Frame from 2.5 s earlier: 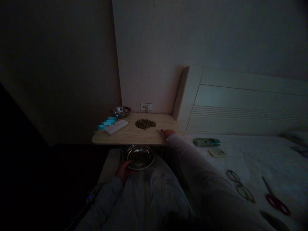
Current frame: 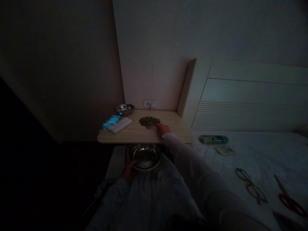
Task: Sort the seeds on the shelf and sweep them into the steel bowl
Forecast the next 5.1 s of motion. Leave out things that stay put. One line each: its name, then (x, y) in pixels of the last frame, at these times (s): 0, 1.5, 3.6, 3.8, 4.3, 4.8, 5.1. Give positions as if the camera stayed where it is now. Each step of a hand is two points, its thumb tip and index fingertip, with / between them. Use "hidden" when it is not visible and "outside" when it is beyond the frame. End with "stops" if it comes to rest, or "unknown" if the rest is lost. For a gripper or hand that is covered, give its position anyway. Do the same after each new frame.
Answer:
translucent plastic scraper card: (152, 126) (154, 128) (148, 132) stops

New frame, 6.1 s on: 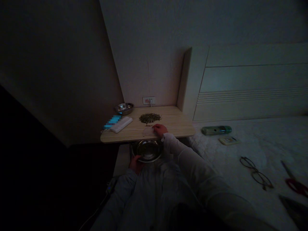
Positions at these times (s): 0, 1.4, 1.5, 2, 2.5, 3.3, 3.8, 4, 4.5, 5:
translucent plastic scraper card: (149, 130) (161, 124) (160, 124) (157, 126) (154, 127) (152, 130) (150, 132) (151, 132) (151, 131) (152, 129)
right hand: (154, 129)/(152, 128) (165, 123)/(165, 123) (164, 123)/(164, 123) (162, 124)/(162, 124) (158, 125)/(159, 125) (159, 131)/(156, 128) (158, 132)/(155, 130) (158, 132)/(155, 130) (159, 131)/(155, 130) (157, 129)/(156, 129)

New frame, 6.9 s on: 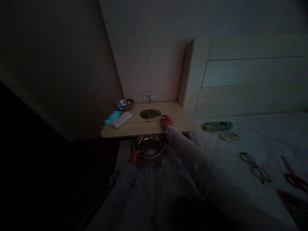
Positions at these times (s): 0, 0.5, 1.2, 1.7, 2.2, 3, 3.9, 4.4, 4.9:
translucent plastic scraper card: (157, 119) (158, 119) (156, 120) (155, 121) (154, 121) (153, 121) (151, 124) stops
right hand: (161, 117)/(161, 117) (161, 118)/(162, 118) (160, 119)/(161, 118) (160, 119)/(160, 120) (159, 120)/(160, 120) (158, 121)/(158, 121) (157, 125)/(155, 124) (156, 124)/(156, 124) (156, 123)/(156, 125)

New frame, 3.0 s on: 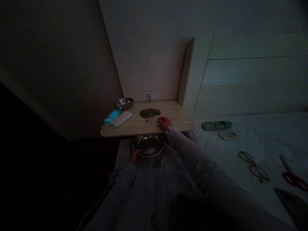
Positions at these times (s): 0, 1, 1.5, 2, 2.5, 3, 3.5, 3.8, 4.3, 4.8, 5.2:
translucent plastic scraper card: (153, 121) (151, 123) (150, 124) (150, 125) (150, 126) (150, 128) (152, 121) stops
right hand: (158, 120)/(158, 120) (157, 124)/(155, 123) (156, 123)/(155, 123) (156, 122)/(156, 124) (155, 124)/(155, 125) (155, 124)/(155, 126) (157, 121)/(156, 122) stops

